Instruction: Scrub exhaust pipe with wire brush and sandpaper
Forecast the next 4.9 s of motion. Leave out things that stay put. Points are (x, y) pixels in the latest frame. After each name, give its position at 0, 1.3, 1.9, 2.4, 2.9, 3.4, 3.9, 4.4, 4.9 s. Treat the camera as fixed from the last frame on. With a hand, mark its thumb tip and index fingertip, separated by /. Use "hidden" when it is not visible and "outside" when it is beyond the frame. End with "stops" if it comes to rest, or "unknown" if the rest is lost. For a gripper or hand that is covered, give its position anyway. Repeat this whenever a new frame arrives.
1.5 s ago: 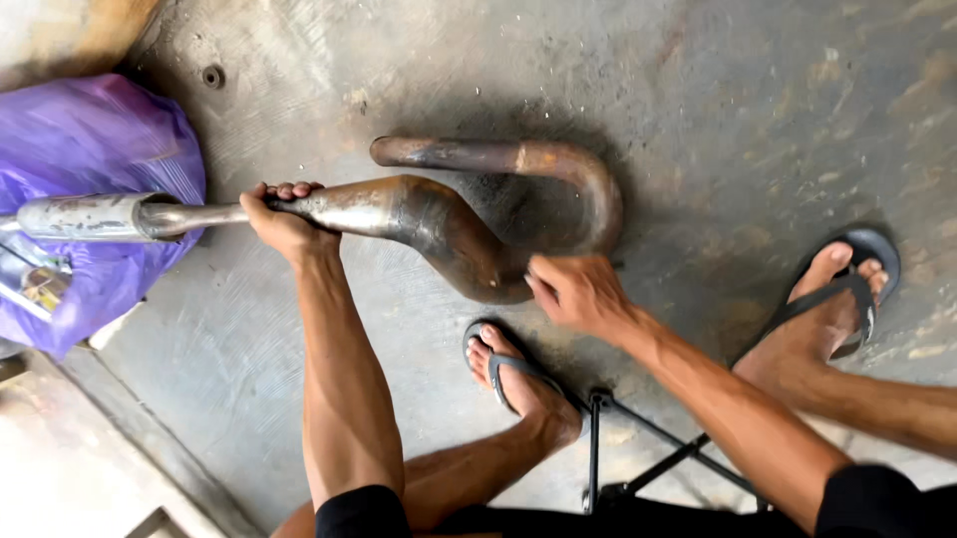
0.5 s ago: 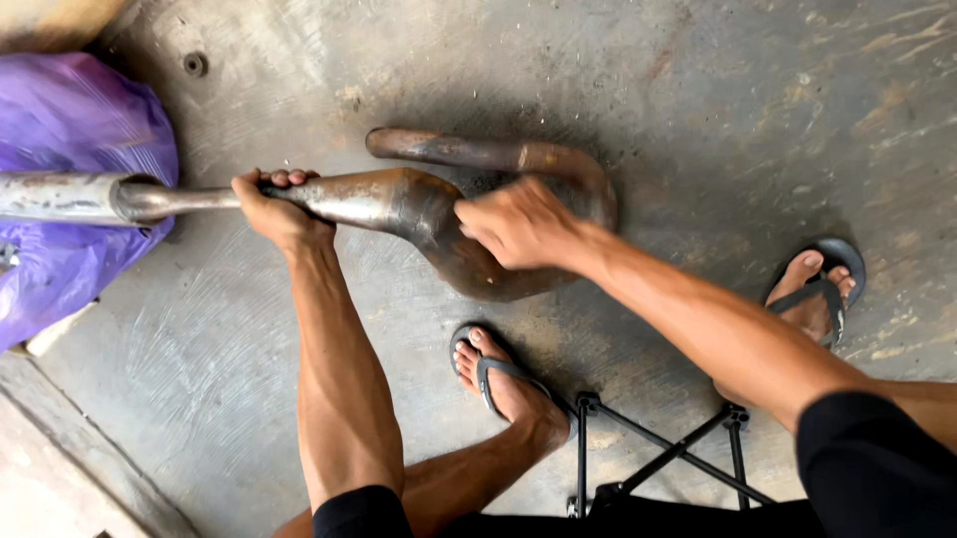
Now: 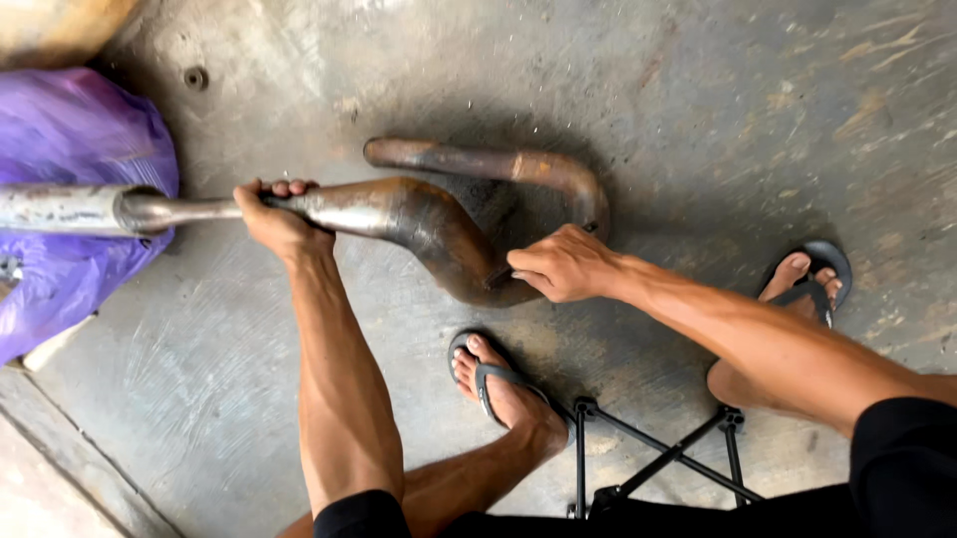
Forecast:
rusty curved exhaust pipe: (422, 217) (450, 229) (492, 253) (484, 245) (466, 200) (458, 189) (450, 183) (451, 181) (470, 154)
small black wire brush: (502, 275) (524, 269) (612, 283) (629, 256) (617, 258) (627, 233) (632, 207) stops
left hand: (255, 178)/(266, 191) (260, 186)/(275, 200) (269, 232)/(294, 250) (267, 236)/(288, 251) (266, 138)/(278, 150) (273, 110)/(284, 126) (286, 113)/(294, 129) (294, 105)/(303, 124) (308, 61)/(318, 69)
right hand: (512, 267)/(514, 262) (526, 279)/(534, 279) (607, 293)/(615, 298) (620, 277)/(628, 287) (614, 277)/(621, 285) (625, 255)/(637, 269) (639, 231)/(650, 241) (646, 228)/(661, 236) (647, 229)/(660, 227)

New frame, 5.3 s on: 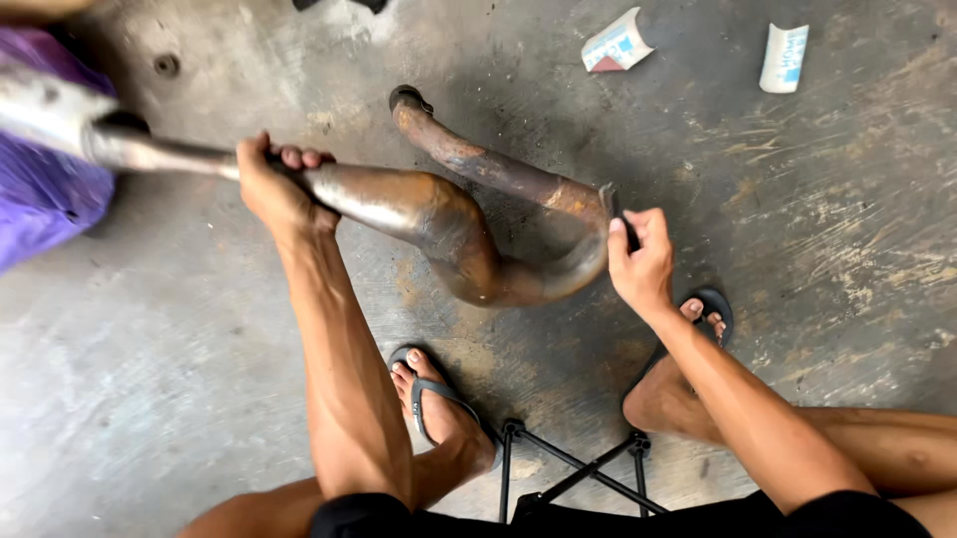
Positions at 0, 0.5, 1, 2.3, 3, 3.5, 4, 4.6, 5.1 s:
rusty curved exhaust pipe: (434, 215) (437, 251) (431, 245) (427, 163) (424, 144) (446, 149) (438, 119) (445, 132) (437, 132)
small black wire brush: (618, 214) (611, 240) (536, 284) (544, 227) (524, 210) (500, 230) (489, 204) (471, 227) (482, 209)
left hand: (268, 137)/(280, 159) (284, 164)/(289, 179) (387, 87)/(390, 103) (562, 91)/(554, 92) (564, 95)/(543, 76) (480, 155)/(451, 120) (477, 143)/(444, 108) (492, 132)/(454, 107) (481, 125)/(443, 96)
right hand: (614, 229)/(620, 224) (620, 252)/(622, 240) (553, 292)/(552, 284) (541, 238)/(547, 235) (523, 220)/(527, 221) (511, 228)/(508, 234) (478, 226)/(481, 239) (476, 230)/(480, 247) (463, 224)/(462, 235)

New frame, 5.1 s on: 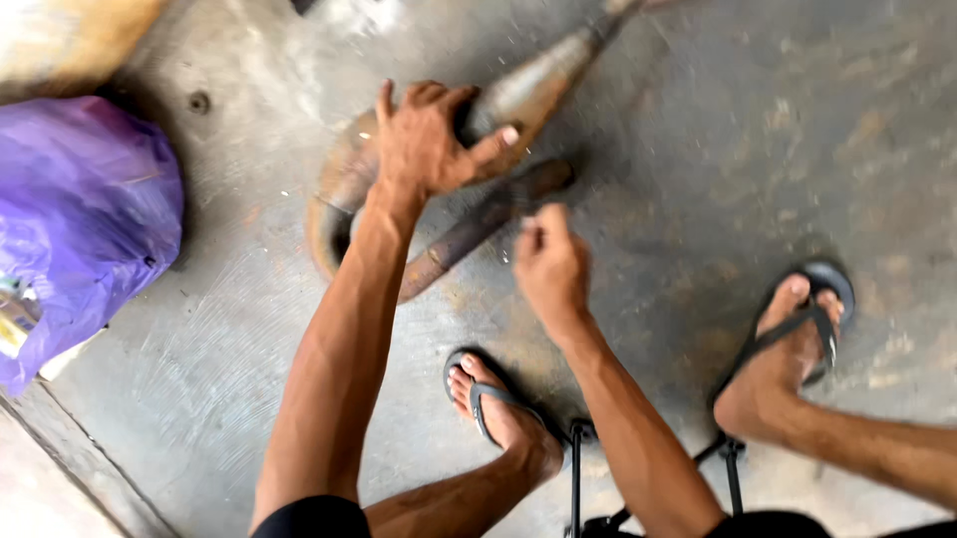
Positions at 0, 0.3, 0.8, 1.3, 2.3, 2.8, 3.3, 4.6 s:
rusty curved exhaust pipe: (461, 130) (460, 150) (459, 145) (464, 148) (489, 175) (496, 187) (491, 189) (462, 140)
small black wire brush: (526, 211) (496, 229) (501, 204) (495, 207) (483, 280) (498, 285) (518, 275) (517, 224)
left hand: (509, 117)/(465, 81) (364, 145)/(320, 120) (310, 205)/(328, 218) (301, 214)/(332, 219) (315, 249)/(328, 240) (329, 273)/(333, 258) (323, 277)/(329, 261) (312, 202)/(332, 208)
right hand: (506, 231)/(506, 245) (516, 231)/(514, 249) (501, 247)/(501, 255) (487, 238)/(482, 241) (507, 288)/(500, 292) (515, 306)/(514, 307) (522, 310)/(522, 316) (538, 228)/(537, 239)

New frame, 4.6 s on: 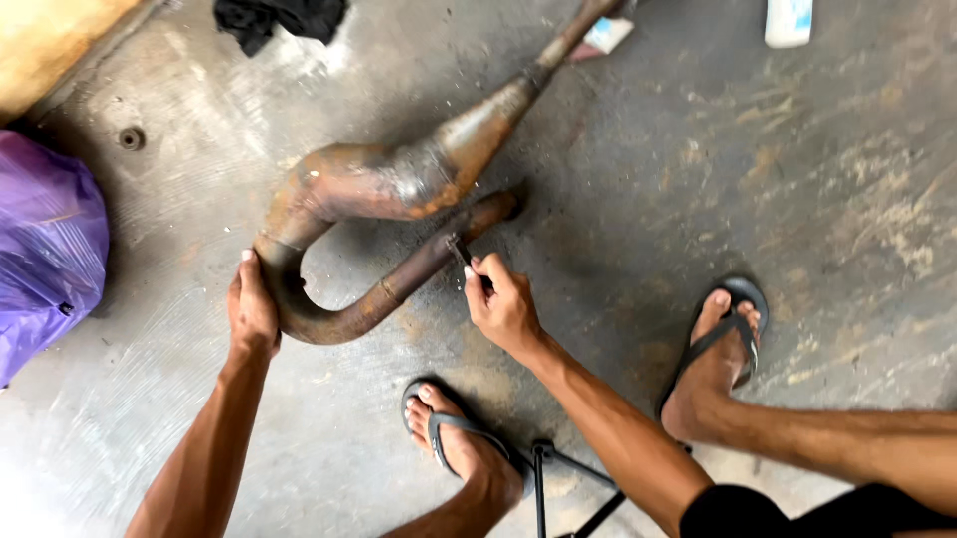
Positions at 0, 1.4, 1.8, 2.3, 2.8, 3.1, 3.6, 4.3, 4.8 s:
small black wire brush: (465, 257) (526, 210) (523, 205) (531, 196) (525, 212) (476, 254) (466, 267) (469, 262) (473, 255)
left hand: (256, 242)/(277, 248) (403, 220)/(360, 168) (402, 200)/(360, 148) stops
right hand: (485, 260)/(485, 270) (525, 240)/(530, 247) (519, 228)/(523, 227) (527, 224)/(532, 226) (513, 238)/(517, 238) (487, 255)/(486, 272) (467, 269)/(467, 280) (473, 271)/(470, 285) (473, 274)/(470, 287)

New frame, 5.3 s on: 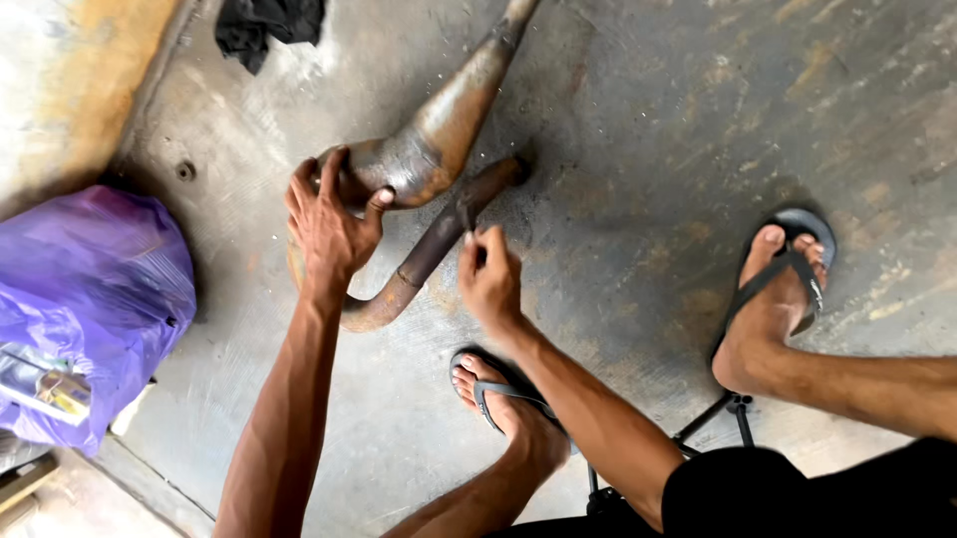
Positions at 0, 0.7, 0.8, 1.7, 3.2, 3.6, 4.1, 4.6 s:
rusty curved exhaust pipe: (398, 170) (403, 176) (401, 173) (414, 179) (397, 180) (397, 180) (417, 165) (417, 169)
small black wire brush: (470, 223) (498, 203) (500, 195) (477, 167) (496, 282) (410, 255) (307, 264) (313, 305)
left hand: (397, 202)/(348, 162) (390, 191)/(344, 158) (393, 196)/(345, 160) (305, 277)/(310, 292) (450, 302)/(419, 268) (367, 347)/(338, 334) (357, 338)/(359, 327) (362, 327)/(356, 320)
right hand: (474, 256)/(476, 263) (487, 226)/(488, 239) (502, 220)/(503, 228) (498, 152)/(498, 166) (499, 293)/(504, 283) (420, 264)/(416, 258) (334, 282)/(340, 279) (336, 303)/(333, 303)

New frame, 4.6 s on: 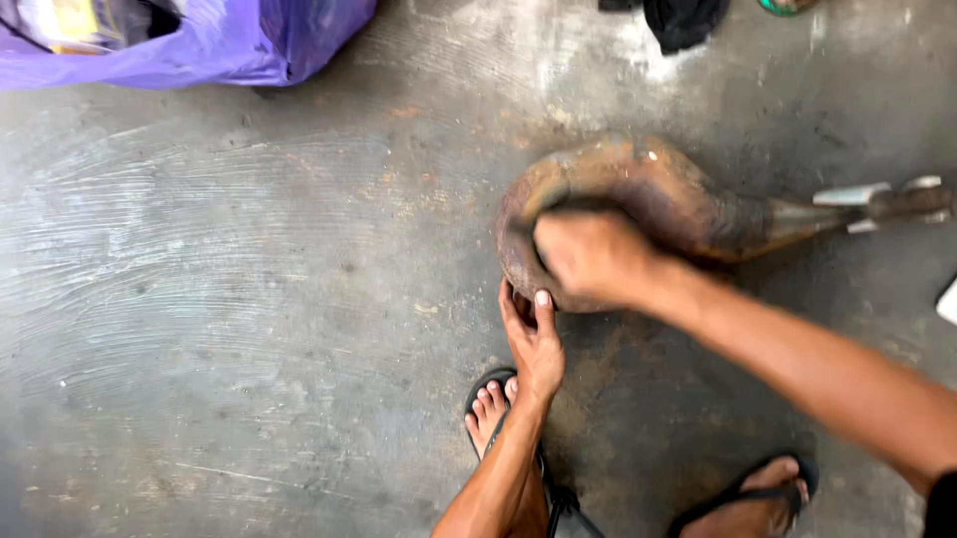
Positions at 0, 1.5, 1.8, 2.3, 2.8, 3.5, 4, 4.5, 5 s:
rusty curved exhaust pipe: (703, 221) (683, 187) (676, 176) (716, 231) outside outside outside (811, 240) (822, 216)
small black wire brush: (525, 227) hidden (499, 220) (890, 224) hidden outside outside outside outside
left hand: (545, 287)/(509, 268) (549, 296)/(512, 275) (554, 297)/(519, 279) (583, 306)/(583, 309) unknown
right hand: (554, 248)/(551, 245) (530, 257)/(516, 258) (537, 251)/(525, 247) (883, 248)/(900, 250) unknown

